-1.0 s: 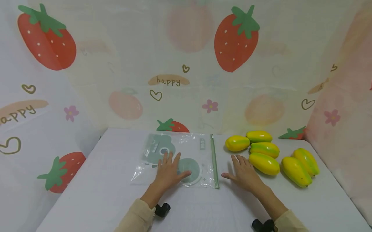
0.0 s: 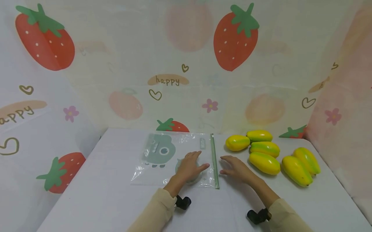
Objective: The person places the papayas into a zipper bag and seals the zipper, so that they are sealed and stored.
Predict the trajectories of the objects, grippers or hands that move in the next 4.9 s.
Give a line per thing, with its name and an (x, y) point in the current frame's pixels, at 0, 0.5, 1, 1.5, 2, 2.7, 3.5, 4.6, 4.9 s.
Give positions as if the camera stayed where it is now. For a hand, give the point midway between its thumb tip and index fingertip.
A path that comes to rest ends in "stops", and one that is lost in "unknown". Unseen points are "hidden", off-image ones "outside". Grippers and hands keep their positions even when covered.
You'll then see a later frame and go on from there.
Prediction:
left hand: (202, 155) (208, 155) (211, 158) (208, 158) (208, 158) (207, 161) (206, 163) stops
right hand: (216, 161) (214, 162) (213, 163) (210, 165) (210, 166) (209, 166) (210, 166) (218, 160) (225, 155)

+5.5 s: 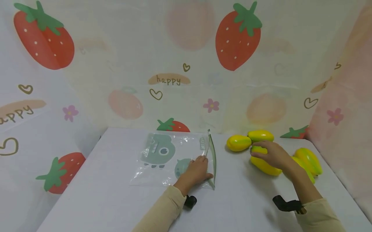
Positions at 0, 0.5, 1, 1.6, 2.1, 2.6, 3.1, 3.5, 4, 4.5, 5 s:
yellow-green papaya: (265, 165) (265, 165) (265, 165) (266, 164) (265, 163) (261, 162) (251, 158) (243, 156) (233, 153) (226, 151) (220, 150)
right hand: (245, 148) (254, 153) (258, 157) (257, 159) (257, 160) (254, 158) (246, 154) (238, 151) (229, 148) (221, 146) (215, 145)

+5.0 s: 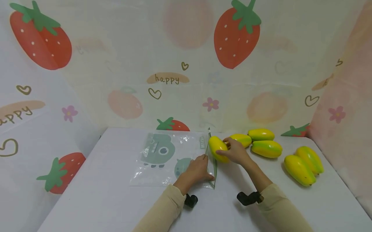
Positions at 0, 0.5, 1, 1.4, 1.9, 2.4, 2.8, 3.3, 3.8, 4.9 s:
yellow-green papaya: (219, 150) (217, 150) (216, 150) (215, 150) (215, 150) (215, 151) (215, 150) (214, 151) (213, 151) (207, 150)

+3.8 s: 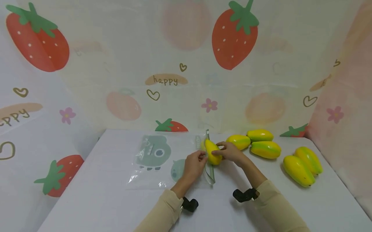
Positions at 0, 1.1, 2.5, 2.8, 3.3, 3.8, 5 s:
yellow-green papaya: (212, 152) (206, 151) (194, 146) stops
right hand: (210, 146) (208, 147) (208, 142) (211, 141) (215, 138) (222, 133) (229, 138)

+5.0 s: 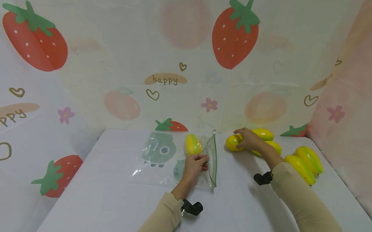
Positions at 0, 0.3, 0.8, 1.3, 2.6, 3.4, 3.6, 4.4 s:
yellow-green papaya: (237, 142) (237, 143) (237, 143) (235, 143) (235, 143) (234, 147) (233, 148) (226, 147)
right hand: (229, 138) (229, 139) (232, 139) (231, 140) (229, 140) (229, 142) (228, 142) (222, 141)

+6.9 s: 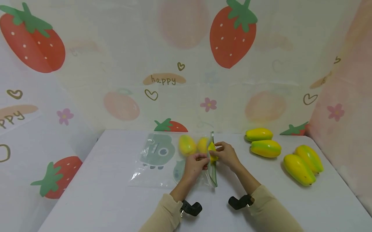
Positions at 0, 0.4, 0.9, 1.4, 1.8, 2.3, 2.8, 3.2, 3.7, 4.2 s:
yellow-green papaya: (208, 150) (204, 148) (198, 146) stops
right hand: (208, 146) (208, 147) (206, 146) (210, 143) (214, 143) (219, 142) (225, 142) (229, 142) (235, 140) (241, 139)

